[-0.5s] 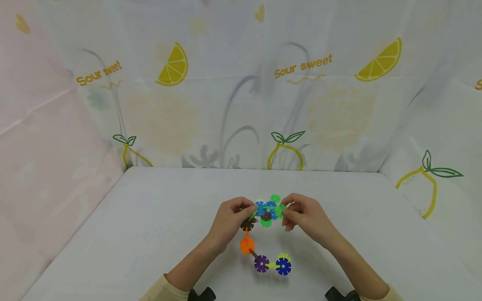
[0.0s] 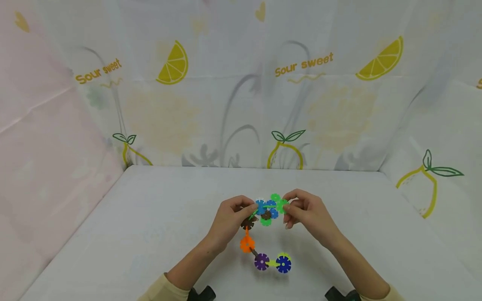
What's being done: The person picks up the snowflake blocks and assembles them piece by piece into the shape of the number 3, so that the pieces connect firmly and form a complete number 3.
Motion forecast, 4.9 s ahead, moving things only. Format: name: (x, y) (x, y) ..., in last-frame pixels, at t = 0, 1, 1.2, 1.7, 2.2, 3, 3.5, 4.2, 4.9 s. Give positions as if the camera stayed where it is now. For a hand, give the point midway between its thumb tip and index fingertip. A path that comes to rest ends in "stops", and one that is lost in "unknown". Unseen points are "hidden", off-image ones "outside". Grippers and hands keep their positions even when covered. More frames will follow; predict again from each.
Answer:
multicolored snowflake block chain: (248, 243) (248, 245) (247, 245) (246, 245) (246, 238) (252, 196) (242, 195) (235, 187) (236, 186)
green snowflake block: (282, 206) (281, 208) (280, 208) (279, 209) (277, 207) (281, 196) (272, 202) (262, 211) (256, 216)
left hand: (253, 209) (255, 210) (255, 210) (255, 210) (253, 206) (248, 200) (255, 202) (247, 199) (247, 200)
right hand: (278, 206) (277, 209) (277, 209) (277, 209) (276, 209) (282, 204) (270, 214) (273, 254) (278, 262)

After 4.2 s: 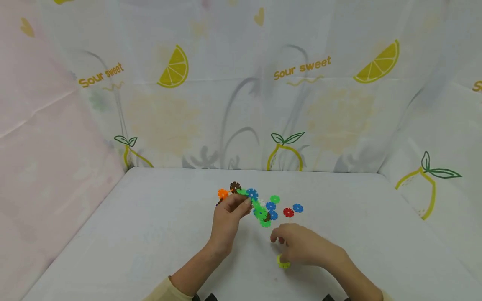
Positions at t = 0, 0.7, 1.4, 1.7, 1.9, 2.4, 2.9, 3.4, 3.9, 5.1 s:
multicolored snowflake block chain: (234, 188) (236, 187) (232, 185) (236, 182) (242, 182) (248, 186) (250, 189) (248, 188) (247, 190) (244, 188)
green snowflake block: (261, 212) (255, 217) (253, 223) (251, 225) (252, 227) (255, 231) stops
yellow snowflake block: (283, 262) (281, 261) (282, 252) (280, 231) (280, 220) (281, 213) (278, 214) stops
left hand: (246, 200) (246, 201) (250, 204) (252, 206) (255, 210) (260, 214) stops
right hand: (272, 255) (277, 263) (278, 251) (277, 231) (277, 222) (279, 215) (277, 218) (276, 218) (275, 220) (282, 212)

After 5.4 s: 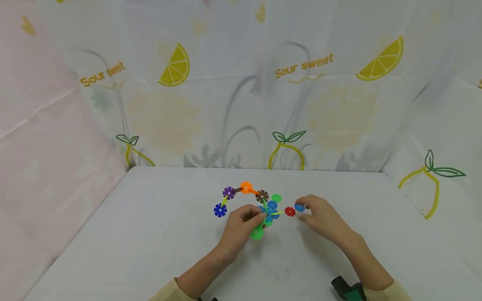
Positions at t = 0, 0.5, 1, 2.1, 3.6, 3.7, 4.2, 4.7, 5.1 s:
blue snowflake block: (300, 207) (297, 206) (302, 215) (302, 227) (286, 209) (286, 209) (283, 210) (283, 209) (281, 206)
right hand: (294, 212) (295, 221) (297, 219) (299, 229) (282, 210) (281, 210) (279, 210) (277, 210) (281, 208)

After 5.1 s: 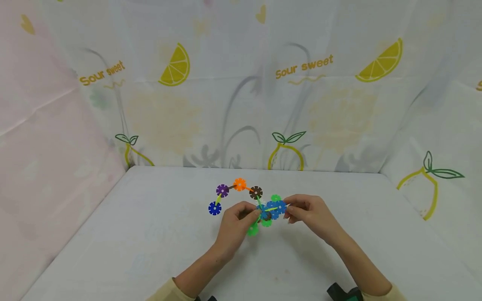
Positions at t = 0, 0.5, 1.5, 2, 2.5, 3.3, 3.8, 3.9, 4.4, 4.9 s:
multicolored snowflake block chain: (240, 184) (239, 184) (242, 186) (243, 187) (238, 185) (237, 192) (255, 202) (258, 205) (256, 219) (250, 232)
green snowflake block: (252, 229) (253, 229) (255, 231) (254, 231) (252, 227) (258, 231) (269, 235) (276, 235) (277, 242) (275, 252)
yellow snowflake block: (272, 209) (271, 208) (274, 211) (273, 211) (270, 205) (271, 206) (275, 209) (279, 208) (275, 216) (267, 224)
blue snowflake block: (281, 207) (280, 205) (282, 209) (282, 209) (278, 203) (279, 201) (283, 200) (285, 199) (278, 206) (268, 214)
red snowflake block: hidden (290, 213) (296, 224) (298, 228) (292, 215) (286, 207) (287, 205) (289, 204) (284, 208) (276, 215)
left hand: (256, 213) (255, 212) (258, 215) (258, 215) (254, 211) (258, 214) (264, 220) (266, 223) (257, 210) (262, 216)
right hand: (281, 208) (284, 218) (288, 229) (294, 232) (288, 216) (282, 207) (284, 203) (285, 202) (279, 208) (271, 214)

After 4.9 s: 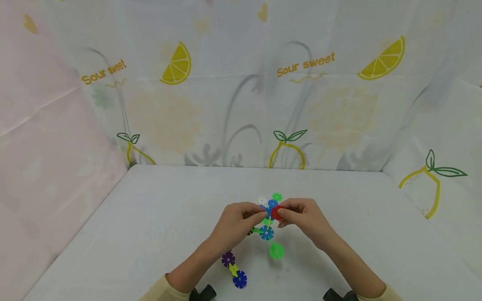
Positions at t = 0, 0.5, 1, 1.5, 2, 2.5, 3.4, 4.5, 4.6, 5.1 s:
red snowflake block: (277, 213) (281, 206) (278, 210) (277, 211) (276, 210) (273, 210) (270, 204) (270, 206) stops
blue snowflake block: (276, 214) (276, 214) (276, 214) (276, 214) (276, 214) (276, 214) (282, 222) (291, 221) (290, 217) (292, 202)
right hand: (272, 213) (276, 207) (274, 211) (273, 212) (272, 212) (277, 216) (280, 227) (289, 222) (287, 218) (288, 203)

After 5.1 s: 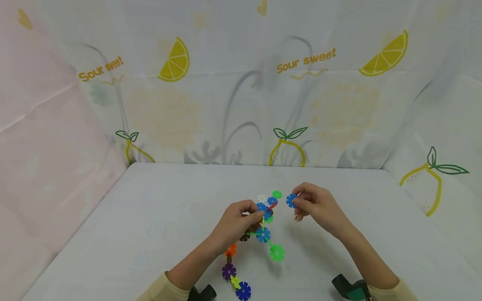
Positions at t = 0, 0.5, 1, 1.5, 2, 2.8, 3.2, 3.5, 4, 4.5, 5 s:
blue snowflake block: (292, 201) (288, 202) (285, 204) (282, 207) (280, 205) (274, 200) stops
brown snowflake block: (271, 213) (271, 213) (271, 213) (271, 213) (271, 213) (271, 213) (275, 218) (277, 222) (281, 227) (289, 232) (289, 225)
right hand: (288, 201) (284, 201) (280, 205) (277, 206) (277, 206) (278, 213) (276, 223) (277, 227) (277, 229) (286, 232) (287, 225)

